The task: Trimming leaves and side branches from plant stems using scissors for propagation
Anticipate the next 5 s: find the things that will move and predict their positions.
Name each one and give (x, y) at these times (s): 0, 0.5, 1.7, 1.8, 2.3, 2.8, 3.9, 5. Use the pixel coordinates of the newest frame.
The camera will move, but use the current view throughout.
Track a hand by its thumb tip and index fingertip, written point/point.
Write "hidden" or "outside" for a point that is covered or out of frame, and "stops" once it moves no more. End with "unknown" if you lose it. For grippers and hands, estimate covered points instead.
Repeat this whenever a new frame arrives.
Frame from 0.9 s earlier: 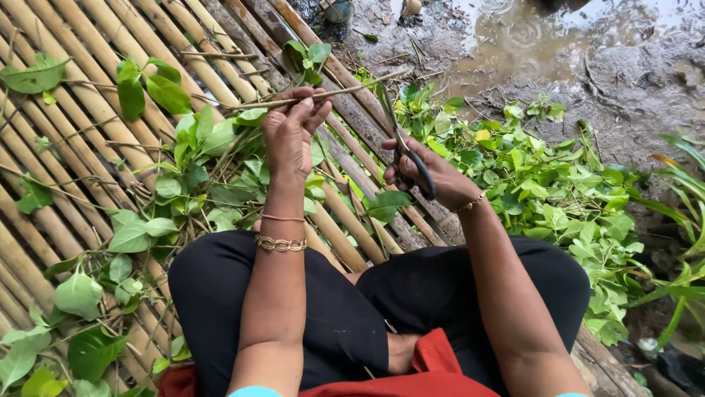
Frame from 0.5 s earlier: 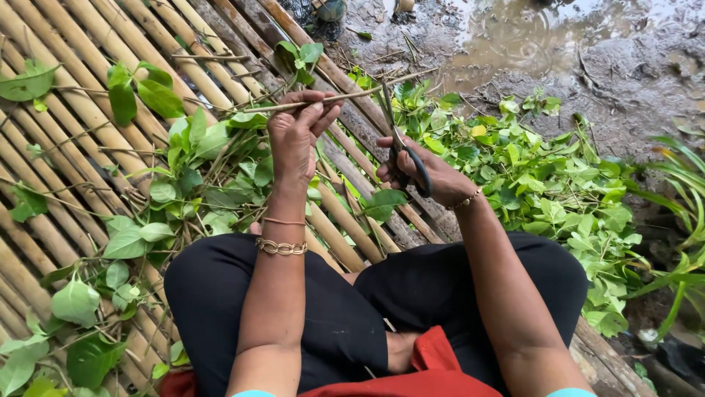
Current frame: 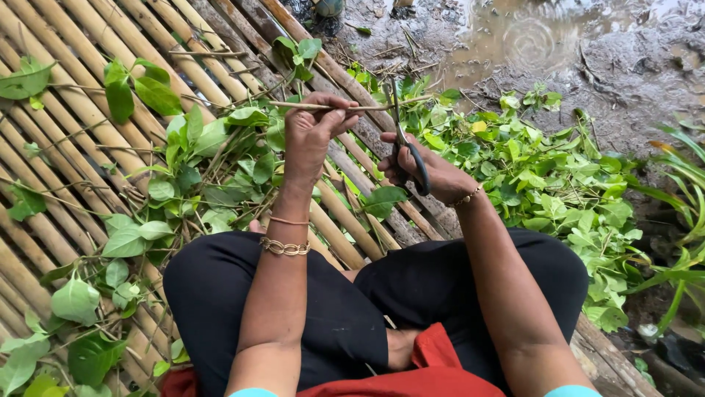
black-handled scissors: (403, 143) (412, 139) (457, 116) (457, 116) (459, 115) (418, 128) (437, 129) (449, 135)
thin bare plant stem: (342, 108) (326, 105) hidden hidden hidden hidden hidden hidden
plant stem with leafy tip: hidden hidden (262, 123) (274, 112) (237, 70) (335, 71) (407, 93) (388, 119)
left hand: (341, 109)/(342, 107) (335, 109)/(337, 104) (248, 138)/(248, 133) (258, 125)/(257, 115) (346, 118)/(351, 121) (378, 140)/(388, 132) (350, 142)/(362, 141) (335, 135)/(350, 129)
right hand: (402, 147)/(385, 140) (394, 147)/(393, 136) (429, 120)/(448, 105) (429, 121)/(447, 106) (431, 123)/(444, 107) (388, 164)/(394, 124) (425, 139)/(418, 118) (435, 139)/(436, 138)

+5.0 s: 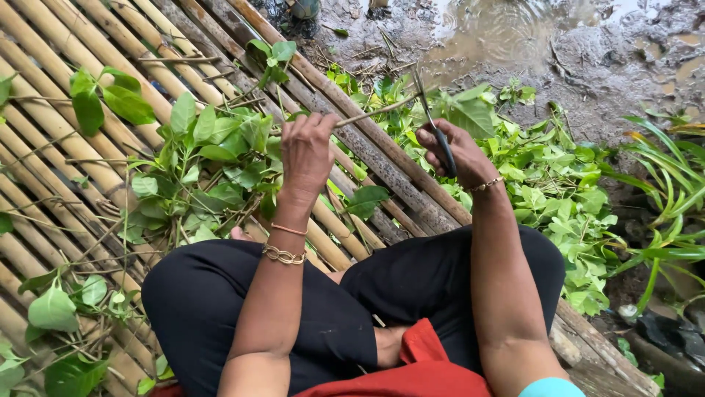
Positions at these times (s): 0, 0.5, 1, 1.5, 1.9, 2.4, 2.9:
black-handled scissors: (433, 128) (445, 136) (391, 158) (398, 145) (393, 146) (405, 132) (455, 135)
plant stem with leafy tip: (372, 114) (331, 110) (274, 97) (312, 117) (305, 109) hidden hidden
left hand: (320, 131)/(334, 125) (337, 118)/(341, 112) (306, 97)/(302, 93) (361, 115)/(358, 116) (343, 111)/(337, 110) (367, 126)/(361, 122) (246, 122)/(241, 106)
right hand: (420, 132)/(421, 131) (424, 132)/(430, 123) (401, 168)/(369, 156) (398, 163)/(374, 140) (378, 155)/(380, 151) (384, 156)/(389, 123) (440, 132)/(456, 117)

